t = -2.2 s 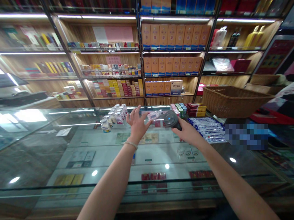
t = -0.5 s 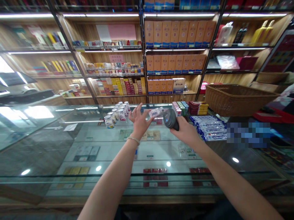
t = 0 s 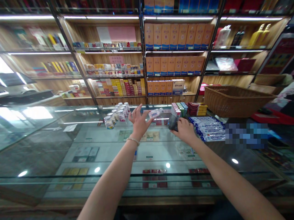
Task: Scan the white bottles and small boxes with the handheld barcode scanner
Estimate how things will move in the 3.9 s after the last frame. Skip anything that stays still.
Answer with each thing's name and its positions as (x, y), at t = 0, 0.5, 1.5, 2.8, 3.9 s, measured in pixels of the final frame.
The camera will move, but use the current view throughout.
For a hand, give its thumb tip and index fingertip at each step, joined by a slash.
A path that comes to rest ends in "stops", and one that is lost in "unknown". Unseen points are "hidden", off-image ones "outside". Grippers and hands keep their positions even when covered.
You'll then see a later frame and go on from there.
dark grey handheld barcode scanner: (174, 123) (173, 125) (171, 130) stops
small white bottle with pink label: (155, 113) (156, 113) (155, 112) (152, 114) (147, 111)
left hand: (153, 118)/(150, 112) (153, 118)/(151, 112) (153, 117)/(150, 111) (154, 118)/(150, 115) (151, 115)/(144, 115)
right hand: (172, 130)/(177, 123) (168, 131)/(175, 123) (158, 106)/(161, 109) (155, 109)/(154, 104) (149, 106)/(147, 104)

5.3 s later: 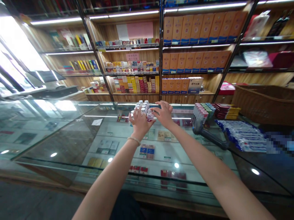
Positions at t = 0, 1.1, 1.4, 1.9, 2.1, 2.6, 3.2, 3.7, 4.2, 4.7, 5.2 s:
small white bottle with pink label: (150, 114) (145, 116) (144, 118) (144, 118) (144, 118) (143, 118) (142, 115) stops
left hand: (155, 119)/(149, 118) (149, 123)/(143, 114) (143, 120)/(139, 113) (141, 121)/(142, 115) (140, 121)/(140, 115) (139, 120)/(140, 114) (140, 118)/(137, 106) (146, 117)/(142, 106) (156, 113)/(154, 103) (172, 112)/(169, 101) (188, 112)/(184, 101)
right hand: (153, 112)/(151, 110) (148, 117)/(145, 114) (151, 120)/(148, 112) (150, 123)/(146, 115) (148, 122)/(145, 114) (147, 122)/(144, 114) (147, 121)/(146, 110) (153, 120)/(153, 109) (164, 116)/(163, 105) (180, 114)/(179, 102) (196, 113)/(196, 102)

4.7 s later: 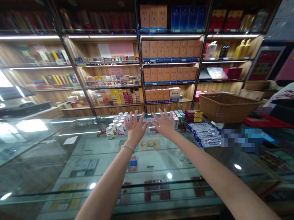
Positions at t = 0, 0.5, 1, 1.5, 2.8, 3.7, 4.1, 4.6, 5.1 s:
small slim pink box: hidden hidden hidden hidden (174, 120) (174, 120) (174, 120) (170, 121) (166, 123)
left hand: (147, 123)/(144, 114) (160, 122)/(157, 112) (160, 126)/(158, 116) (160, 126)/(158, 117) (162, 127)/(161, 118) (162, 128)/(160, 119) (161, 128)/(160, 119) (163, 128)/(160, 119) (162, 129)/(160, 125)
right hand: (154, 123)/(153, 113) (167, 122)/(166, 112) (171, 124)/(170, 116) (176, 122)/(176, 114) (178, 124)/(177, 116) (179, 121)/(178, 119) (179, 119)/(178, 117) (175, 119)/(176, 118) (171, 121)/(172, 123)

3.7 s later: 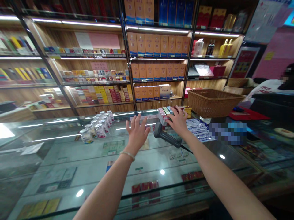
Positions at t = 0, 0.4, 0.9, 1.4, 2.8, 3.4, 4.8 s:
dark grey handheld barcode scanner: (166, 136) (166, 136) (166, 136) (166, 136) (166, 136) (159, 131) (157, 124)
small slim pink box: (163, 119) (162, 118) (157, 119) (153, 122) (153, 123) (148, 122) (142, 121)
left hand: (148, 127)/(146, 118) (148, 127)/(146, 118) (149, 128)/(146, 118) (149, 129)/(146, 124) (147, 127)/(146, 124) (142, 127)/(142, 123) (135, 125)/(135, 122)
right hand: (168, 119)/(166, 117) (166, 117)/(165, 115) (162, 117)/(163, 116) (158, 120)/(159, 121) (159, 123)/(158, 120) (155, 140)/(161, 119) (156, 133)/(156, 123)

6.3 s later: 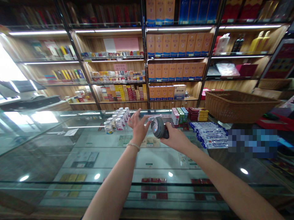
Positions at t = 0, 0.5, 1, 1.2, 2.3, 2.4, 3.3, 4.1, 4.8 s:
dark grey handheld barcode scanner: (160, 129) (170, 123) (169, 127) (169, 128) (172, 136) stops
small slim pink box: (155, 117) (154, 117) (154, 117) (154, 117) (166, 120) (167, 120) (163, 120) (151, 117) (147, 120)
left hand: (149, 121)/(149, 118) (149, 120)/(148, 118) (149, 120)/(148, 117) (149, 120)/(149, 118) (159, 123)/(159, 120) (160, 124)/(160, 120) (159, 124)/(159, 120) (152, 122)/(149, 119) (148, 124)/(145, 123)
right hand: (161, 139)/(164, 130) (171, 130)/(173, 124) (170, 135)/(172, 127) (170, 136)/(172, 127) (173, 122)/(172, 116) (174, 122)/(172, 117) (169, 119)/(168, 117) (151, 114)/(153, 113) (148, 118)/(150, 118)

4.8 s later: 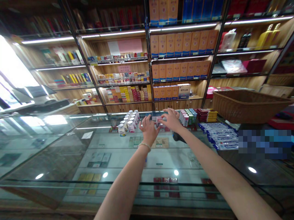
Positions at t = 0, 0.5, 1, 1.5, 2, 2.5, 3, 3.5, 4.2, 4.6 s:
small slim pink box: (158, 122) (146, 124) (143, 123) (142, 120) (142, 118) (141, 116) stops
left hand: (159, 126)/(156, 124) (149, 128)/(145, 127) (144, 129)/(142, 122) (150, 133)/(146, 123) unknown
right hand: (159, 120)/(160, 120) (146, 122)/(148, 122) (143, 120)/(145, 120) (144, 117)/(145, 118) (142, 116)/(144, 116) (142, 113)/(143, 114) (141, 113)/(142, 113) (141, 114)/(143, 112) (146, 118)/(145, 109) (153, 119)/(151, 111)

